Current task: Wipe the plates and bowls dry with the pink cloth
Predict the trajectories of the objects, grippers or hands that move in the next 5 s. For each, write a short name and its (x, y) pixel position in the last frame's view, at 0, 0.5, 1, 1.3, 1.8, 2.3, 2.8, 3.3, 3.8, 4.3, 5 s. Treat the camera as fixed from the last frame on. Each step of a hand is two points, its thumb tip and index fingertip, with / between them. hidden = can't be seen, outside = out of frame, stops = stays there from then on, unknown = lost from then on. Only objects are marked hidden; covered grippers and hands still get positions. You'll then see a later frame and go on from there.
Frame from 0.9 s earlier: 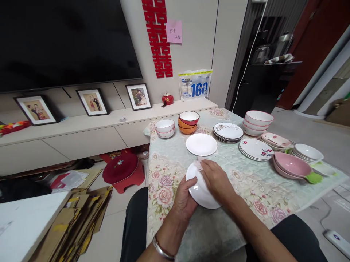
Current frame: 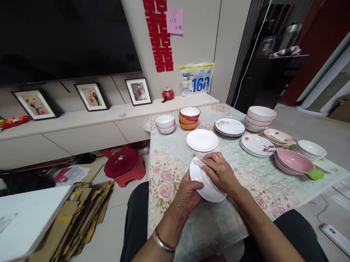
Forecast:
pink cloth: (200, 160) (211, 167) (218, 165) (198, 159) (224, 168) (221, 171) (217, 170) (199, 162) (223, 168) (196, 166) (223, 168)
left hand: (205, 188)/(203, 162) (210, 192)/(207, 165) (211, 190)/(208, 165) (209, 191)/(206, 173) (206, 184)/(203, 160) (203, 181)/(208, 167) (208, 182)/(210, 170) (207, 179)/(205, 167) (201, 173)/(202, 161) (213, 185)/(210, 171) (205, 177)/(206, 164)
right hand: (203, 167)/(198, 163) (206, 162)/(204, 158) (214, 156)/(211, 152) (200, 169)/(195, 166) (217, 152)/(213, 150) (215, 160)/(209, 155) (214, 155)/(207, 156) (201, 164)/(195, 155) (218, 152)/(214, 155) (201, 166)/(195, 159) (216, 153)/(212, 155)

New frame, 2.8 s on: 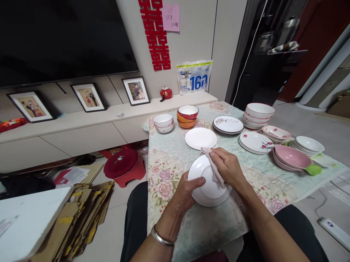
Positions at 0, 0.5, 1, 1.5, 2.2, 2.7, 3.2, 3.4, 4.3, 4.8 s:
black-rimmed floral plate: (209, 180) (209, 178) (210, 175) (211, 181) (209, 177) (207, 177) (204, 174) (204, 173) (203, 174) (200, 172)
pink cloth: (215, 168) (197, 160) (222, 166) (195, 164) (222, 166) (210, 164) (201, 164) (214, 166) (200, 157) (207, 159)
left hand: (207, 180)/(209, 168) (205, 177)/(204, 165) (199, 171)/(201, 159) (211, 183)/(209, 169) (203, 175)/(205, 162) (207, 180)/(204, 163) (204, 176)/(200, 159) (204, 176)/(199, 158) (198, 167)/(198, 158) (192, 163)/(196, 159)
right hand: (212, 153)/(206, 154) (200, 162)/(193, 154) (216, 150)/(212, 153) (199, 164)/(193, 157) (215, 151)/(211, 153) (207, 156)/(201, 150) (202, 161)/(198, 150) (213, 154)/(207, 148) (201, 164)/(196, 160) (203, 164)/(202, 168)

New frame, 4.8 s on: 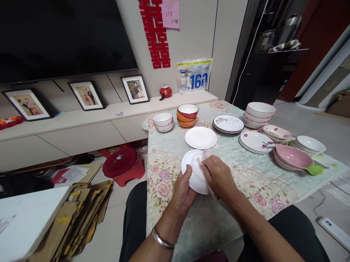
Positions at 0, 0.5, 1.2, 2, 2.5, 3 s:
black-rimmed floral plate: (200, 172) (198, 171) (204, 175) (205, 175) (209, 172) (211, 178)
pink cloth: (207, 159) (213, 182) (205, 162) (206, 165) (226, 165) (213, 170)
left hand: (192, 163)/(196, 159) (191, 163)/(195, 158) (196, 167)/(200, 160) (200, 170)/(201, 160) (197, 170)/(200, 158) (210, 181)/(211, 168)
right hand: (203, 164)/(202, 168) (206, 167)/(206, 170) (203, 164)/(201, 164) (205, 160)/(202, 158) (219, 149)/(217, 154) (209, 159)/(203, 150)

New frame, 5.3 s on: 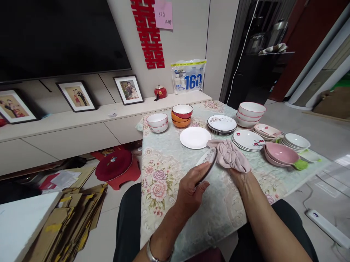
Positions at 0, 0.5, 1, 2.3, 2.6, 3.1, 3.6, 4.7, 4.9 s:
black-rimmed floral plate: (206, 165) (206, 175) (205, 172) (206, 173) (205, 175) (206, 174) (204, 174) (202, 148) (203, 147)
pink cloth: hidden (217, 166) (211, 168) (191, 170) (201, 159) (197, 162) (211, 180) (217, 174) (217, 174)
left hand: (207, 183)/(210, 166) (209, 189)/(222, 183) (202, 185)/(189, 158) (197, 189)/(197, 164) (197, 190)/(196, 161) (199, 190)/(198, 160) (197, 186)/(196, 163) (197, 163)/(189, 143) (199, 160)/(191, 141)

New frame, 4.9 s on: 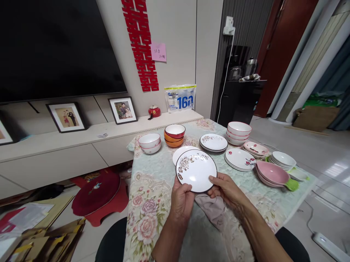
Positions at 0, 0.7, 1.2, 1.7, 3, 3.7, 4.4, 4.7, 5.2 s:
black-rimmed floral plate: (196, 171) (217, 144) (215, 142) (213, 142) stops
plain white plate: (183, 151) (183, 151) (183, 151) (183, 151) (181, 158) (181, 172) (190, 178) (190, 177) (193, 180)
pink cloth: (214, 209) (214, 209) (214, 209) (214, 209) (214, 209) (208, 204) (201, 178) (182, 181) (177, 185)
left hand: (193, 187)/(184, 164) (207, 191)/(205, 181) (206, 192)/(205, 182) (205, 192)/(205, 182) (190, 179)/(187, 177) (184, 183)/(176, 169) (192, 193)/(187, 171) (193, 197)/(191, 173) (196, 201)/(195, 182)
right hand: (208, 177)/(206, 179) (225, 152)/(226, 150) (222, 147)/(223, 146) (222, 146)/(223, 146) (198, 158)/(199, 160) (209, 202)/(207, 194) (205, 173)/(202, 169) (190, 185)/(183, 181) (185, 183)/(178, 181)

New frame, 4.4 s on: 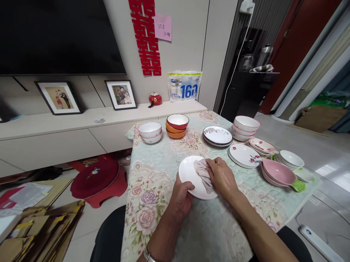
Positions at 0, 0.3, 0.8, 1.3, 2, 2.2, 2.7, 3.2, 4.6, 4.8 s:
plain white plate: (199, 178) (201, 178) (206, 183) (208, 187) (208, 187) (206, 183) (205, 182) (202, 179) (195, 175) (201, 179)
pink cloth: (205, 173) (184, 176) (180, 181) (193, 165) (192, 167) (190, 185) (203, 165) (195, 186) (211, 166) (209, 161)
left hand: (195, 189)/(189, 165) (196, 193)/(193, 168) (198, 198)/(198, 177) (199, 200)/(200, 173) (200, 187)/(200, 170) (187, 170)/(199, 170) (185, 170)/(198, 167) (184, 170)/(199, 168) (179, 169)/(186, 164) (186, 170)/(194, 165)
right hand: (207, 168)/(205, 164) (192, 180)/(185, 175) (188, 178)/(180, 176) (198, 168)/(192, 162) (198, 171)/(193, 168) (193, 189)/(189, 186) (208, 168)/(205, 167) (199, 185)/(193, 187) (215, 165)/(213, 164) (214, 162)/(211, 160)

